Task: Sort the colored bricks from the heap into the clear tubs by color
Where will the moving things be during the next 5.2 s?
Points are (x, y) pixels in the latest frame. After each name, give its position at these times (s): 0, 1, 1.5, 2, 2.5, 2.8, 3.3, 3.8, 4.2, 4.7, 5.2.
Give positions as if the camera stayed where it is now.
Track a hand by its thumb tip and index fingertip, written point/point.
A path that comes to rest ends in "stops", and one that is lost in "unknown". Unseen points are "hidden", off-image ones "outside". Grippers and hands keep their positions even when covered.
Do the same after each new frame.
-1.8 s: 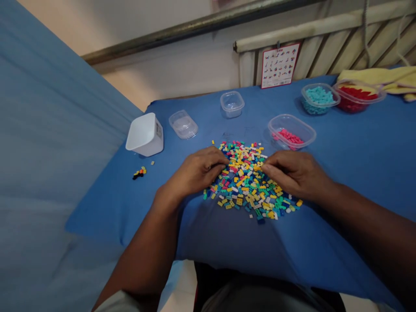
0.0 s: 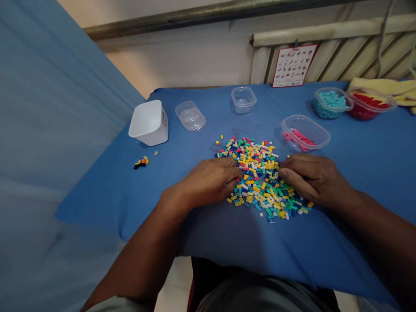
small pink brick: hidden hidden (257, 181) (296, 133) (302, 135) hidden hidden hidden hidden hidden hidden
small pink brick: hidden hidden hidden (240, 179) (244, 173) (244, 171) (262, 173) (261, 174) (325, 123) (319, 128) hidden
small pink brick: hidden hidden hidden hidden hidden hidden hidden hidden (240, 184) (244, 173) (262, 180)
left hand: (235, 180)/(238, 184) (233, 176)/(237, 178) (238, 181)/(242, 181) (240, 182)/(240, 183) (240, 177)/(237, 180) (240, 172)/(241, 174) (264, 176)/(260, 175) (265, 176)/(262, 173) (239, 169)/(243, 169) (243, 174)/(247, 177) (265, 185)/(260, 182)
right hand: (279, 174)/(281, 180) (263, 181)/(261, 184) (261, 184)/(261, 189) (301, 145)/(296, 142) (306, 144)/(304, 141) (272, 174)/(268, 172) (263, 182)/(260, 172) (267, 181)/(262, 178) (326, 131)/(323, 125) (322, 135)/(317, 130) (264, 188)/(261, 184)

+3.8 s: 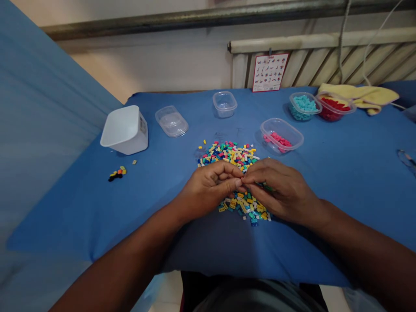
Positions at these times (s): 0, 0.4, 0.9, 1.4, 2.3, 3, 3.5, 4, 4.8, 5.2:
small pink brick: (242, 180) (296, 129) (292, 133) hidden hidden hidden hidden hidden hidden hidden
small pink brick: hidden (223, 191) (227, 180) (243, 187) hidden hidden hidden hidden hidden hidden
small pink brick: hidden hidden hidden hidden (204, 190) (239, 183) (251, 176) (287, 139) hidden hidden
small pink brick: hidden hidden hidden hidden hidden hidden hidden hidden (224, 169) (232, 176)
left hand: (246, 182)/(243, 179) (222, 176)/(226, 175) (226, 181)/(231, 184) (245, 192)/(242, 188) (202, 196)/(206, 197) (240, 183)/(238, 190) (225, 170)/(225, 174) (218, 175)/(222, 175) (215, 174)/(221, 170) (232, 181)/(231, 174)
right hand: (248, 187)/(242, 185) (298, 137)/(294, 131) (296, 139)/(290, 135) (246, 195)/(242, 191) (301, 133)/(303, 123) (247, 193)/(241, 187) (255, 180)/(254, 178) (290, 143)/(287, 138) (292, 141)/(290, 133) (251, 185)/(243, 181)

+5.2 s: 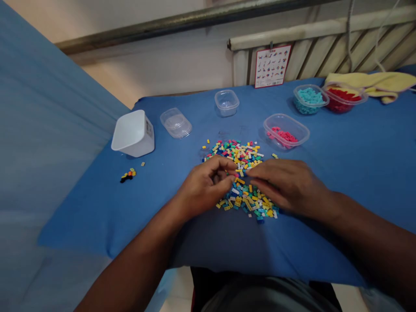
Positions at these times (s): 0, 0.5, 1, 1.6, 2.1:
right hand: (255, 182)/(246, 178) (253, 185)/(247, 183) (254, 186)/(249, 184) (247, 181)/(245, 180) (245, 182)/(243, 183)

